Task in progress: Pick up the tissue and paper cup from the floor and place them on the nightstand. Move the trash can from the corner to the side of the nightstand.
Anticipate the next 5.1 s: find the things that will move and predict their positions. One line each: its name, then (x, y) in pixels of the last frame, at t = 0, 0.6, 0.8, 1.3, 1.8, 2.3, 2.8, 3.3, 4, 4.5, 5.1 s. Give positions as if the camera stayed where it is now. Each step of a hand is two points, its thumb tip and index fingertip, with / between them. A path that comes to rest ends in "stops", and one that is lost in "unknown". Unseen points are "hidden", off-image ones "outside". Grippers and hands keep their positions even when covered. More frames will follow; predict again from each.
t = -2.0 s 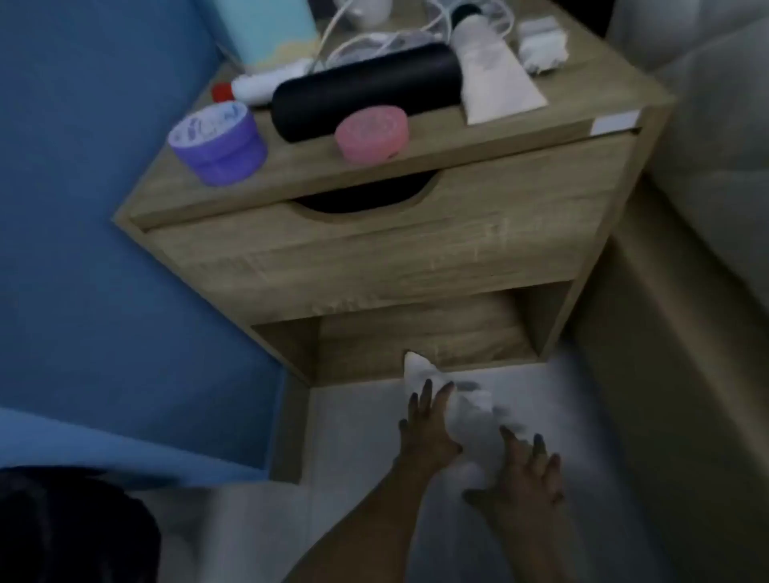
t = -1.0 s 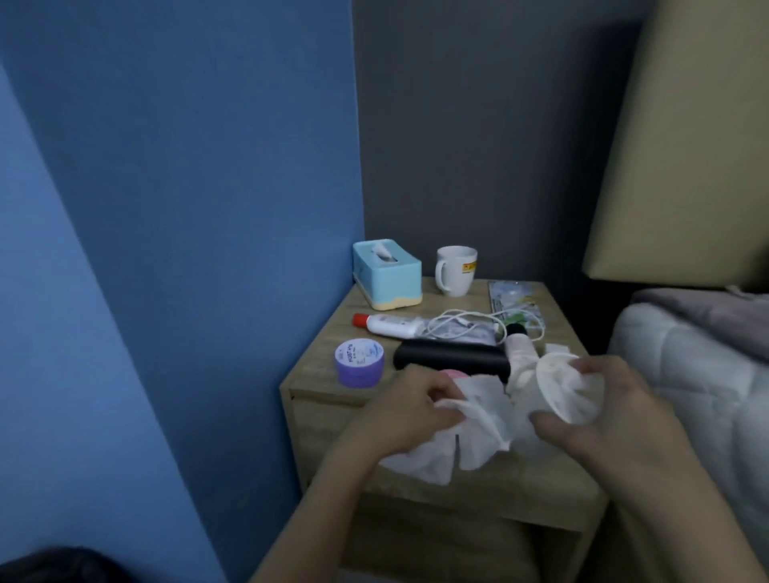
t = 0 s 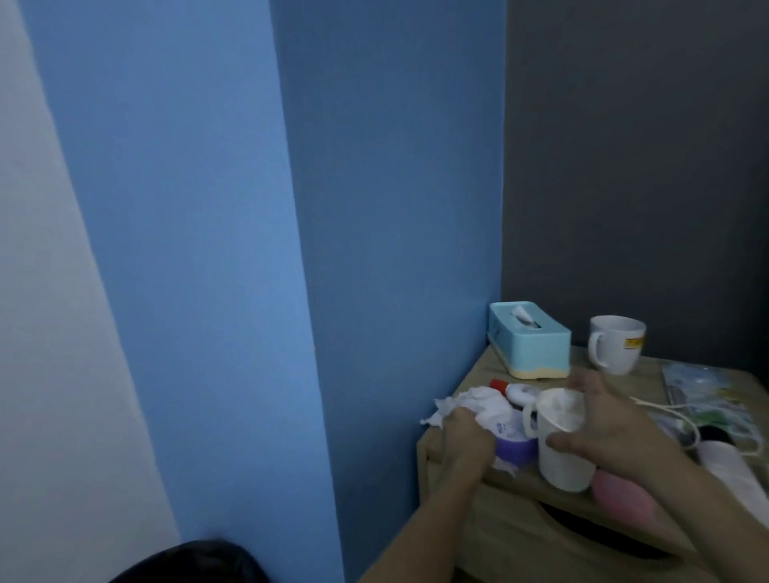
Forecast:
crumpled white tissue: (478, 411) (483, 391) (489, 396) (480, 402) (461, 425) stops
trash can with black liner: (192, 565) (192, 565) (192, 565) (192, 565) (192, 565) (192, 565) (192, 565) (192, 565) (192, 565) outside outside
left hand: (477, 429)/(477, 414) (492, 423)/(485, 396) (490, 423)/(477, 396) (502, 442)/(479, 412) (540, 416)/(534, 388) (638, 272)/(650, 274) outside outside outside outside outside
right hand: (547, 442)/(565, 384) (544, 459)/(576, 393) (550, 471)/(584, 392) (576, 476)/(610, 395) (642, 492)/(620, 403) (697, 273)/(649, 255) outside outside outside outside outside

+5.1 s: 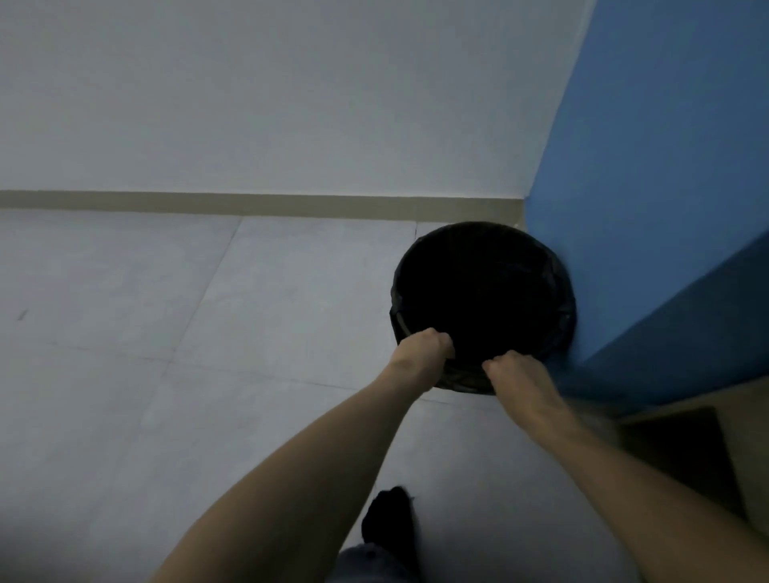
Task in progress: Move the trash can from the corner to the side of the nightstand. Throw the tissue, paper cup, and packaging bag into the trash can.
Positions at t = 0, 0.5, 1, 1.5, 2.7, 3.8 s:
crumpled white tissue: outside outside outside outside outside (472, 532)
white paper cup: outside outside outside outside outside (546, 539)
trash can with black liner: (483, 305) (506, 536) outside stops
left hand: (434, 366)/(447, 357) outside outside unknown
right hand: (507, 377)/(494, 381) outside outside unknown

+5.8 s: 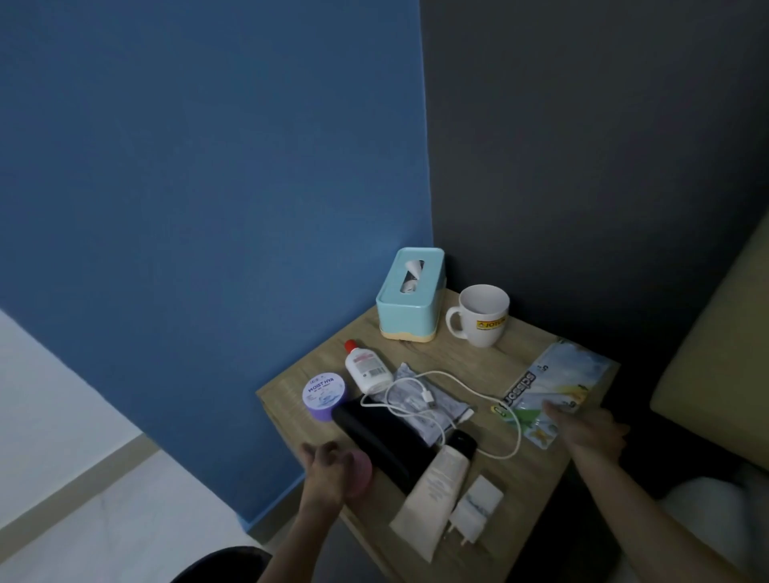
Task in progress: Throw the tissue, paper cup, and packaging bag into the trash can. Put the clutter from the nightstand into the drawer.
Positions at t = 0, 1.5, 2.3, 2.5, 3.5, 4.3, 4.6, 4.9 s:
trash can with black liner: (222, 567) (222, 567) (222, 567) (222, 567) outside (130, 519) stops
colorful packaging bag: (553, 391) (243, 475) outside outside (151, 517) stops
left hand: (346, 460)/(332, 447) (149, 562)/(161, 546) outside outside outside (120, 579)/(107, 568) (252, 536)/(242, 519) (380, 530)/(367, 520)
right hand: (546, 406)/(594, 422) (181, 515)/(195, 515) outside outside outside (163, 518)/(176, 507) (263, 499)/(254, 478) (389, 537)/(412, 519)

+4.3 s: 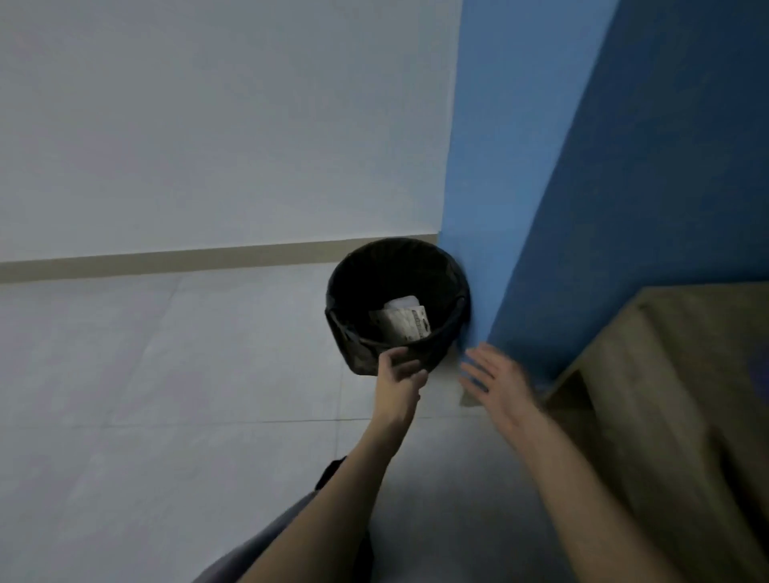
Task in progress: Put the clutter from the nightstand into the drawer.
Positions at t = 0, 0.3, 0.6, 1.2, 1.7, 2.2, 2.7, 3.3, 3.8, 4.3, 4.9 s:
wooden drawer: (673, 463) (673, 463) (673, 463) (665, 499) (671, 505) (652, 502) (575, 500) (498, 506) (511, 498) stops
long black case: outside outside outside outside outside outside outside outside outside outside (709, 579)
left hand: (424, 375)/(410, 353) (640, 491)/(637, 459) outside outside/(766, 519) outside outside/(768, 544) outside/(638, 521) (622, 567)/(566, 484) outside outside outside/(629, 574)
right hand: (477, 351)/(477, 344) (741, 488)/(747, 450) outside outside outside outside outside outside outside outside outside

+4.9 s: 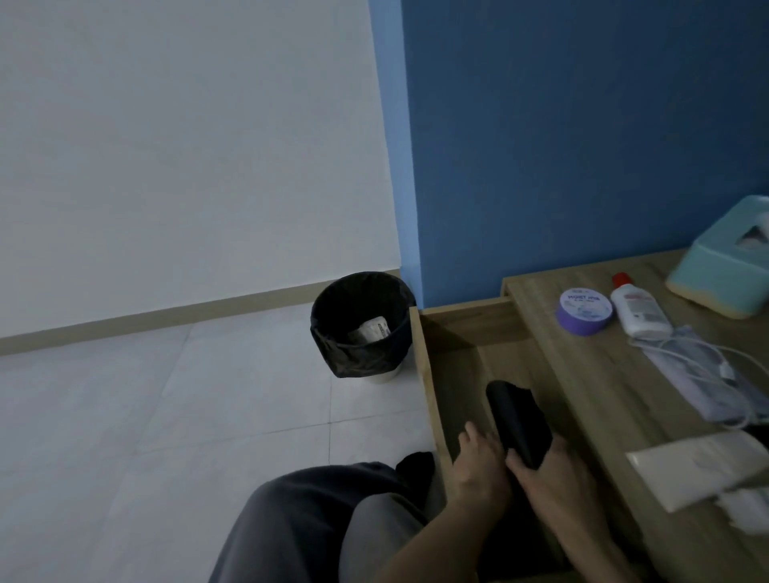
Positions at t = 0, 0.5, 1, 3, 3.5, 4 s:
long black case: (521, 427) (515, 486) (520, 497) hidden hidden hidden
pale tube with black cap: (699, 466) (699, 466) (699, 466) hidden (461, 388) (469, 402)
white charger plug: (746, 508) (746, 508) (746, 508) (510, 418) (496, 403) hidden
left hand: (504, 471)/(488, 440) (495, 513)/(486, 499) (513, 475)/(504, 449) unknown
right hand: (510, 454)/(544, 444) (514, 504)/(537, 492) (523, 477)/(537, 450) (499, 441)/(507, 404) (495, 393)/(492, 363) (629, 309)/(658, 296)

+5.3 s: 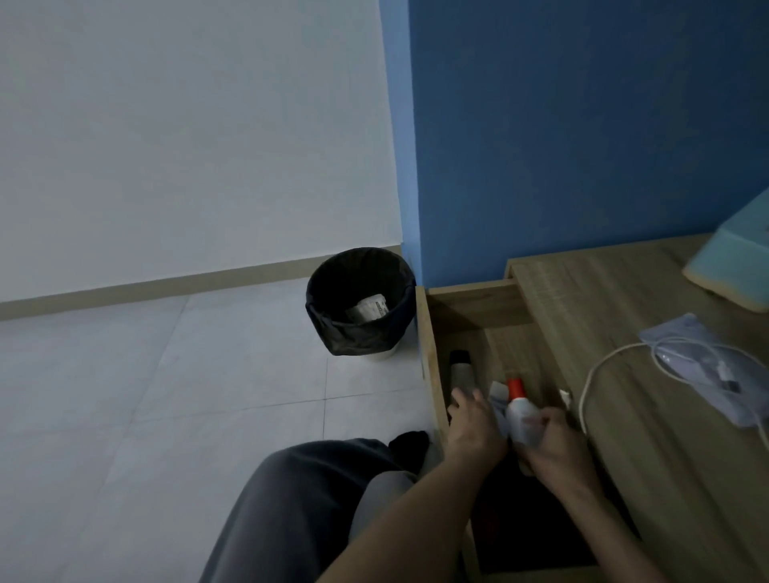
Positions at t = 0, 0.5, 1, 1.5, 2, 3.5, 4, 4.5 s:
round purple jar: (495, 421) (489, 434) (481, 448) stops
white bottle with red cap: (523, 415) (529, 442) (563, 434) stops
flat pale lavender sachet: (711, 368) (711, 368) (711, 368) (711, 368) (722, 370) (515, 345) (467, 390) (474, 393)
white charging cable: (685, 358) (685, 358) (685, 358) (685, 358) (685, 392) (660, 408) (660, 408) (716, 429)
left hand: (501, 431)/(474, 385) (504, 462)/(477, 411) (613, 383)/(624, 347) (675, 383)/(666, 336) (686, 408)/(667, 353) (477, 375)/(482, 342) (451, 375)/(435, 332) (464, 379)/(440, 349)
right hand: (510, 438)/(530, 420) (517, 465)/(532, 427) (658, 407)/(645, 381) (768, 353)/(768, 341) (742, 348)/(713, 366) (523, 328)/(518, 329) (476, 386)/(476, 388) (625, 393)/(671, 380)

